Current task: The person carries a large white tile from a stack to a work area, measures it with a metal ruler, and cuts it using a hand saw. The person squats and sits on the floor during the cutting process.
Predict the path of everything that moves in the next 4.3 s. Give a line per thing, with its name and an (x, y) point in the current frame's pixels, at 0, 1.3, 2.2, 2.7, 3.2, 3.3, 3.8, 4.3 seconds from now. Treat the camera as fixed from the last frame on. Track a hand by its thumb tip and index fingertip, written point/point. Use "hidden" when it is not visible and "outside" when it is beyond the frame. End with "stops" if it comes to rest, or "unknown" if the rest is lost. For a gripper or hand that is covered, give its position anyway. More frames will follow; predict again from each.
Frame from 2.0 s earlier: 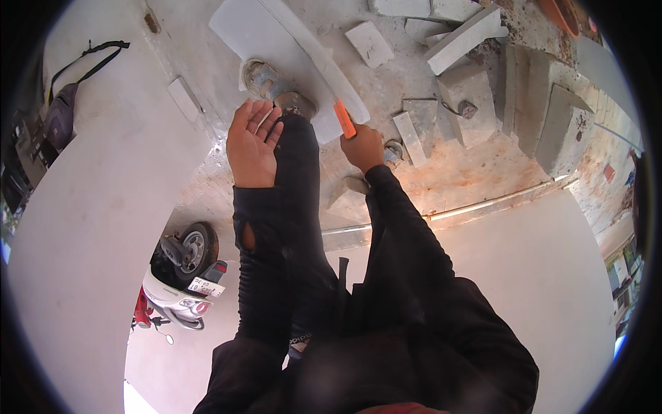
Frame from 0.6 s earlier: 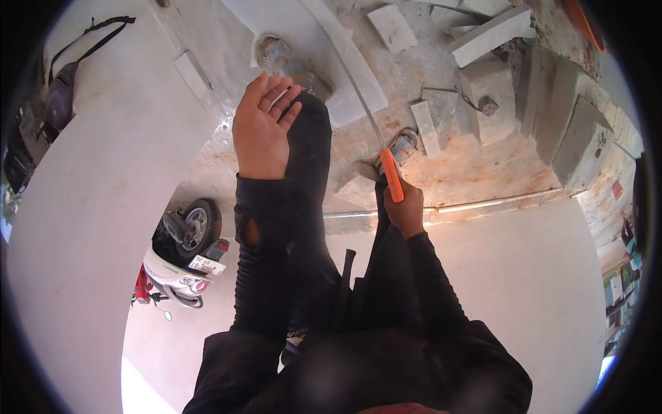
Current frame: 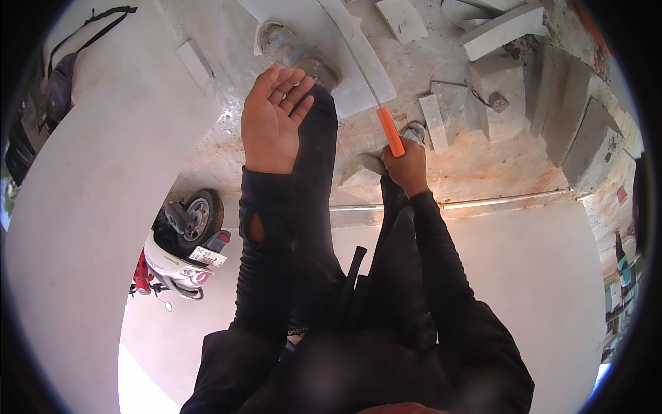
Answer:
hand saw with orange handle: (366, 83) (364, 114) (450, 52) (432, 26) (428, 21) stops
large white tile slab: (326, 36) (326, 36) (326, 36) (307, 32) (326, 37) (324, 39) (319, 40) (306, 42)
small white rectangular block: hidden (261, 47) (261, 47) (261, 47) (261, 47) (267, 47) (265, 52) (267, 61)
left hand: (273, 67)/(286, 71) (283, 117)/(290, 113) (326, 179)/(330, 176) (326, 99)/(327, 97) (322, 89)/(331, 84) (318, 90)/(327, 84) (314, 96)/(323, 92) (332, 94)/(333, 89)
right hand: (389, 145)/(392, 148) (390, 205)/(393, 196) (459, 155)/(466, 158) (441, 94)/(443, 91) (375, 19)/(368, 14) (361, 17)/(353, 12) (370, 37)/(352, 38) (352, 42)/(345, 31)

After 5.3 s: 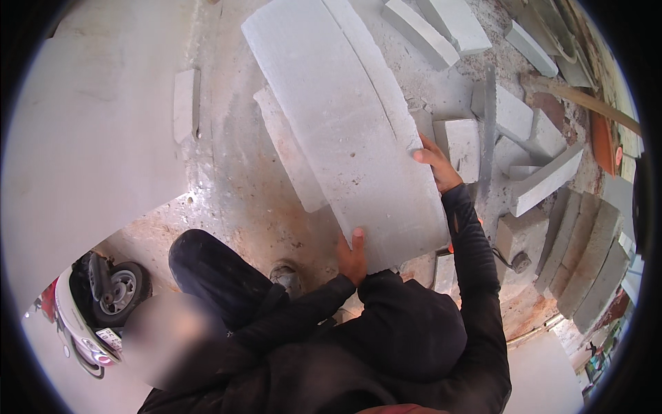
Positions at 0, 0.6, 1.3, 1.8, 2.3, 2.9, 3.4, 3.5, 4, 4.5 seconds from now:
hand saw with orange handle: (486, 150) (476, 168) (512, 176) (477, 206) (503, 240) (458, 212) (481, 264) (452, 232) (435, 169) (438, 175)
large white tile slab: (346, 129) (343, 115) stops
left hand: (357, 230)/(354, 222) (352, 231)/(315, 217) (346, 204)/(323, 169) (279, 78)/(262, 86) unknown
right hand: (415, 153)/(402, 129) (455, 243)/(471, 232) (512, 289)/(513, 291) (532, 411)/(528, 411) unknown

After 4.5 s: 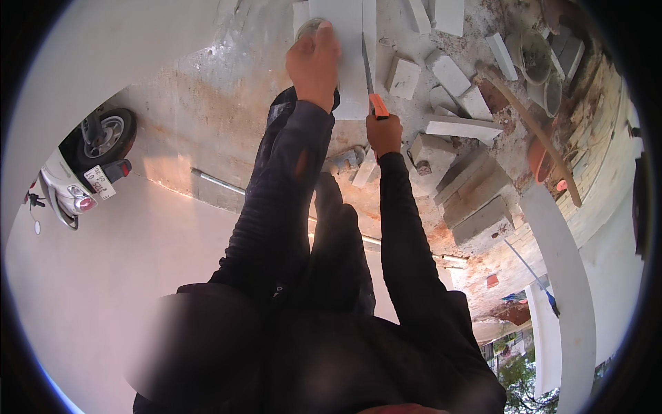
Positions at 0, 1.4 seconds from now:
hand saw with orange handle: (369, 78) (358, 123)
left hand: (325, 25)/(334, 42) (293, 42)/(308, 55)
right hand: (373, 131)/(377, 137) (366, 181)/(367, 181)

